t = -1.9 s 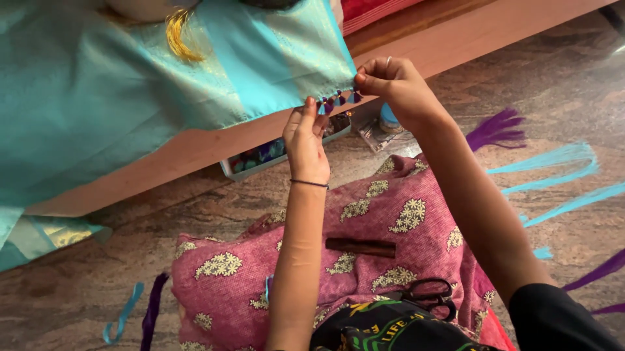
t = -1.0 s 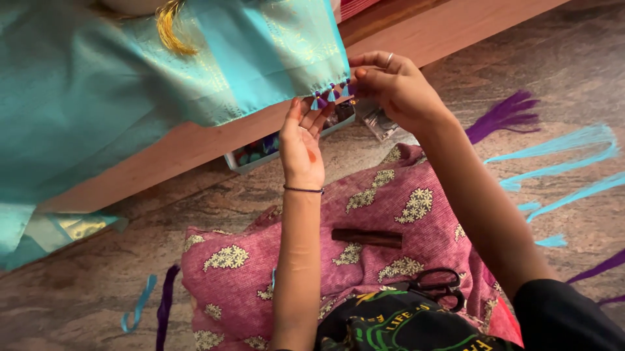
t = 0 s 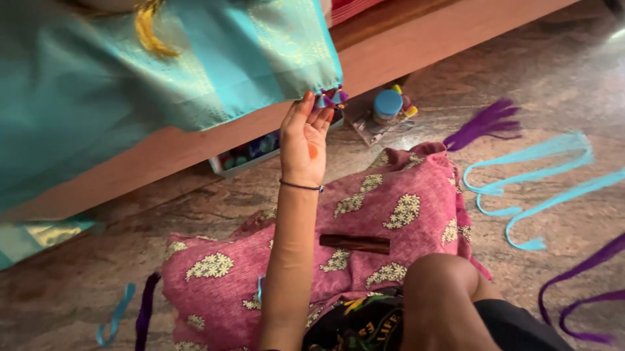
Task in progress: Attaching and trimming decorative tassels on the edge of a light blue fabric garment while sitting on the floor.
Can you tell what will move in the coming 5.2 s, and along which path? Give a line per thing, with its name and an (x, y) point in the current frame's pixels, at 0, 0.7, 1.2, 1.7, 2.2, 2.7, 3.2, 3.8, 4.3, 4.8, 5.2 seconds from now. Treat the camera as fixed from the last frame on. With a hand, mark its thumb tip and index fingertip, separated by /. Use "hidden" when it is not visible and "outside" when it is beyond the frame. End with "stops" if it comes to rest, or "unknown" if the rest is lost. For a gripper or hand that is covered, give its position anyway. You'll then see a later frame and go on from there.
black-handled scissors: (394, 292) (394, 292) (394, 292) (394, 292) (394, 292) (394, 291) (433, 284) (448, 129) (444, 112) stops
light blue tasseled garment: (154, 80) (143, 85) (143, 87) (138, 88) (137, 88) (152, 86) (167, 92) (155, 104) (148, 101) (150, 107) (157, 106)
left hand: (306, 98)/(311, 94) (315, 105)/(317, 98) (318, 103)/(326, 97) (315, 105)/(323, 93) (296, 103)/(312, 82) (297, 91)/(306, 86) (295, 99)/(301, 100) (316, 108)/(319, 105) (322, 111)/(327, 108) (324, 116)/(328, 113) (325, 116)/(330, 116)
right hand: (370, 248)/(345, 247) (338, 83)/(335, 87) (340, 87)/(339, 87) (362, 78)/(353, 79) (361, 134)/(355, 135) (428, 305)/(424, 299) (446, 304)/(446, 289) (474, 146)/(478, 133) (511, 131)/(503, 111) unknown

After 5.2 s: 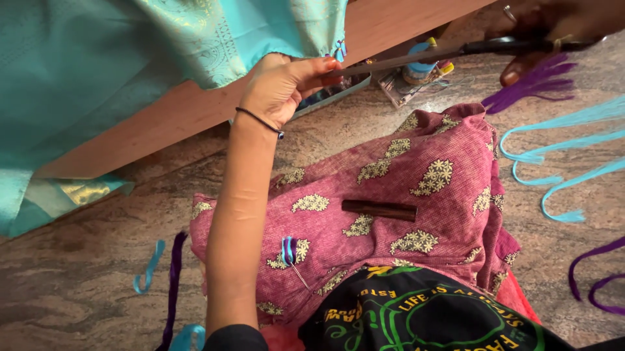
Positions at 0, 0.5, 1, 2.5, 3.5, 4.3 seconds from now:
black-handled scissors: (451, 53) (456, 55) (449, 57) (452, 71) (452, 73) (445, 72)
right hand: (517, 85)/(518, 64) (516, 91)/(517, 69) (502, 91)/(500, 73) (506, 102)/(510, 84) (503, 105)/(512, 90) (498, 105)/(508, 89)

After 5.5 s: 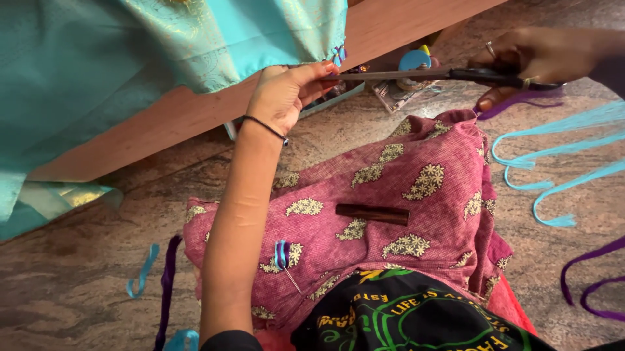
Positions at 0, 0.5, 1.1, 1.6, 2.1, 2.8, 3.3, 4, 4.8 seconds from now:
black-handled scissors: (437, 74) (444, 126) (403, 246) (383, 246) stops
light blue tasseled garment: (153, 50) (153, 50) (147, 45) (143, 40) (141, 46) (139, 43) (143, 40) (141, 42) (139, 35)
left hand: (322, 66)/(328, 66) (317, 57)/(326, 64) (312, 58)/(319, 59) (317, 67)/(324, 72) (314, 79)/(325, 79) (334, 80)/(327, 65) (311, 84)/(302, 76) (305, 77)/(300, 73) (303, 72)/(319, 72)
right hand: (490, 105)/(504, 88) (464, 165)/(468, 144) (434, 271)/(426, 253) (338, 126)/(331, 95) (317, 66)/(308, 74) (315, 82)/(305, 82) (320, 81)/(317, 83) (316, 79)/(312, 74) (382, 205)/(386, 201)

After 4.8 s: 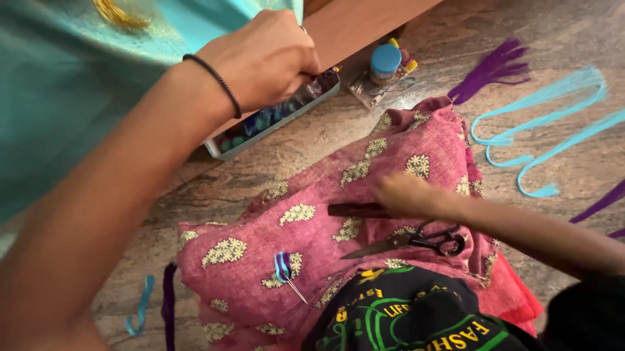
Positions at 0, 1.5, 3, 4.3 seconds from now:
black-handled scissors: (402, 241) (387, 74) (381, 74) (385, 71)
light blue tasseled garment: (117, 57) (46, 87) (54, 79) (61, 77)
left hand: (298, 75)/(313, 73) outside (260, 12)/(270, 3) (263, 17)/(269, 14)
right hand: (386, 199)/(389, 194) (393, 146)/(429, 122) (390, 137)/(418, 118) (396, 131)/(431, 110)

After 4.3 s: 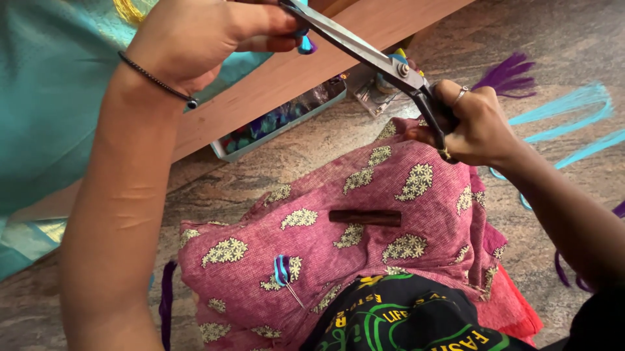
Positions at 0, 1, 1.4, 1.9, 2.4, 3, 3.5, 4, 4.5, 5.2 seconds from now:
black-handled scissors: (402, 74) (407, 70) (429, 68) (394, 233) (386, 255) (378, 248) (378, 248) (378, 248) (378, 248) (380, 254)
light blue tasseled garment: (86, 64) (89, 67) (127, 64) (145, 68) (138, 77) (126, 81) (141, 69) (147, 66) (129, 63) (112, 67)
left hand: (286, 16)/(292, 13) (291, 21)/(297, 15) (320, 105)/(317, 85) (295, 67)/(290, 59) (287, 79)/(281, 71) (291, 79)/(289, 73) (284, 87)/(288, 71) (288, 85)/(294, 74) (298, 79)/(303, 74) (292, 64)/(306, 60)
right hand: (408, 137)/(445, 118) (412, 132)/(446, 113) (431, 144)/(447, 123) (407, 256)/(415, 241) (419, 273)/(415, 255) (320, 38)/(307, 29) (313, 57)/(309, 56) (340, 47)/(337, 50) (342, 39)/(341, 42) (424, 260)/(423, 250)

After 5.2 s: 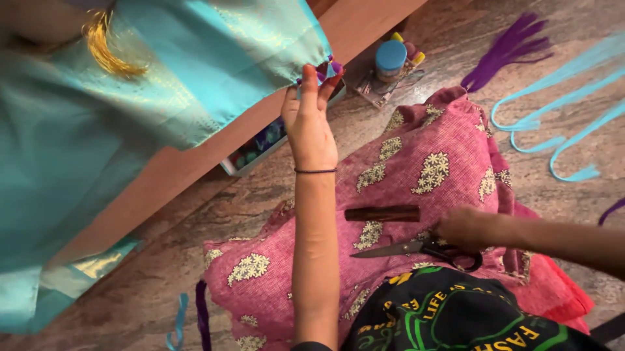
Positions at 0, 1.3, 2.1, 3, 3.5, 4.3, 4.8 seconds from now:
black-handled scissors: (414, 247) (455, 50) (455, 44) (433, 220) (419, 252) (410, 240) (408, 241)
light blue tasseled garment: (137, 105) (159, 93) (158, 93) (152, 90) (147, 101) (160, 97) (160, 96)
left hand: (305, 73)/(318, 65) (328, 74)/(324, 70) (330, 76)/(324, 73) (301, 86)/(285, 77) (322, 76)/(313, 73) (314, 75)/(315, 67) (316, 80)/(320, 70)
right hand: (459, 246)/(456, 236) (485, 81)/(508, 57) (480, 64)/(509, 51) (485, 230)/(456, 212) (458, 262)/(443, 243) (439, 258)/(433, 236) (436, 261)/(431, 237)

